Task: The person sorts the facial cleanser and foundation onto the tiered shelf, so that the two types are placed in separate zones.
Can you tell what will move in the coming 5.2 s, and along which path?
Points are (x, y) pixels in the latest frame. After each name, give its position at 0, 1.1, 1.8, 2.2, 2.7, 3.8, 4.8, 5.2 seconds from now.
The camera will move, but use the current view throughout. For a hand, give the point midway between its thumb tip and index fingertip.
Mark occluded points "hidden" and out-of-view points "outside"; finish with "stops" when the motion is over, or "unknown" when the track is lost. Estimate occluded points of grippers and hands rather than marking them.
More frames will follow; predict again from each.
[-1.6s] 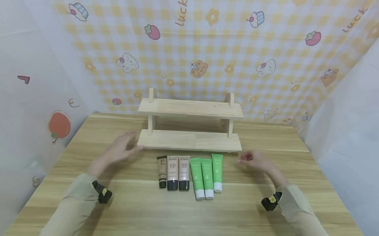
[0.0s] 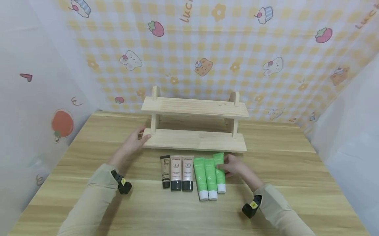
green facial cleanser tube: (220, 172) (216, 169) (206, 156) (201, 151) (197, 142) (192, 133) (181, 118) (179, 112)
right hand: (217, 167) (212, 160) (203, 149) (198, 143) (194, 136) (190, 125) (179, 113) (176, 105)

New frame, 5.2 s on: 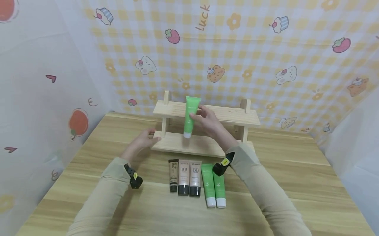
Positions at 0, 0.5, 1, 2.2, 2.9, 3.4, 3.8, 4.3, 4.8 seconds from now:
green facial cleanser tube: (191, 117) (182, 111) (180, 102) (179, 94) stops
right hand: (188, 110) (179, 104) (177, 96) (177, 88) (182, 97) (191, 106) (196, 114) (205, 125) (210, 139)

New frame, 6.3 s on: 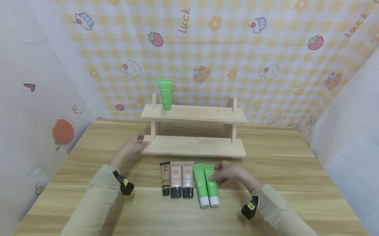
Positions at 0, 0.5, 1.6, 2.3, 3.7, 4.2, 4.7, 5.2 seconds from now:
green facial cleanser tube: (211, 186) (211, 185) (212, 180) (210, 176) (204, 161) (204, 153) (204, 146) (202, 136)
right hand: (211, 176) (206, 180) (208, 175) (206, 171) (201, 156) (201, 148) (201, 141) (199, 131)

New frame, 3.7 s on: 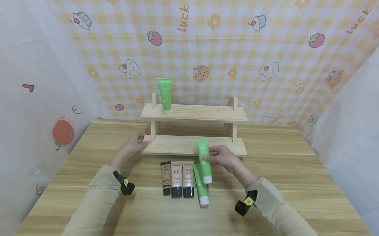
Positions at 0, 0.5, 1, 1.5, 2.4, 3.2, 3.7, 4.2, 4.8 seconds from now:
green facial cleanser tube: (205, 161) (204, 153) (204, 146) (203, 135) (198, 119) (198, 104) (197, 99) stops
right hand: (201, 156) (201, 148) (201, 141) (200, 131) (195, 115) (195, 100) (194, 94) (195, 94) (197, 100)

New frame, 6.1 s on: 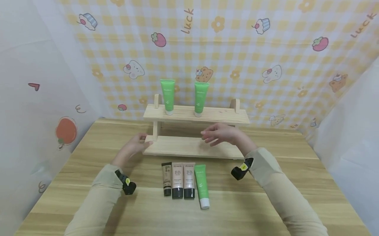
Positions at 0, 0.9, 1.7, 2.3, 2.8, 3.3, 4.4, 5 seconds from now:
green facial cleanser tube: (203, 186) (203, 186) (203, 186) (202, 186) (201, 185) (203, 184) (207, 180) (209, 170)
right hand: (200, 135) (203, 157) (204, 173) (200, 179) (197, 179) (198, 179) (201, 173) (205, 163)

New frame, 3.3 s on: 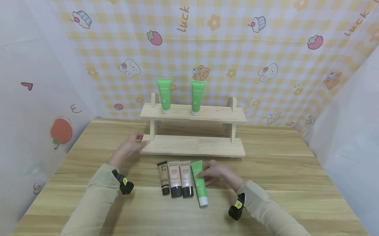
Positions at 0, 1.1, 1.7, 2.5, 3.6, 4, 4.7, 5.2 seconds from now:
green facial cleanser tube: (200, 183) (204, 178) (206, 169) (210, 155) (214, 145) (216, 141) (221, 124) (223, 112)
right hand: (195, 178) (199, 172) (202, 162) (207, 147) (213, 137) (214, 132) (219, 117) (222, 104)

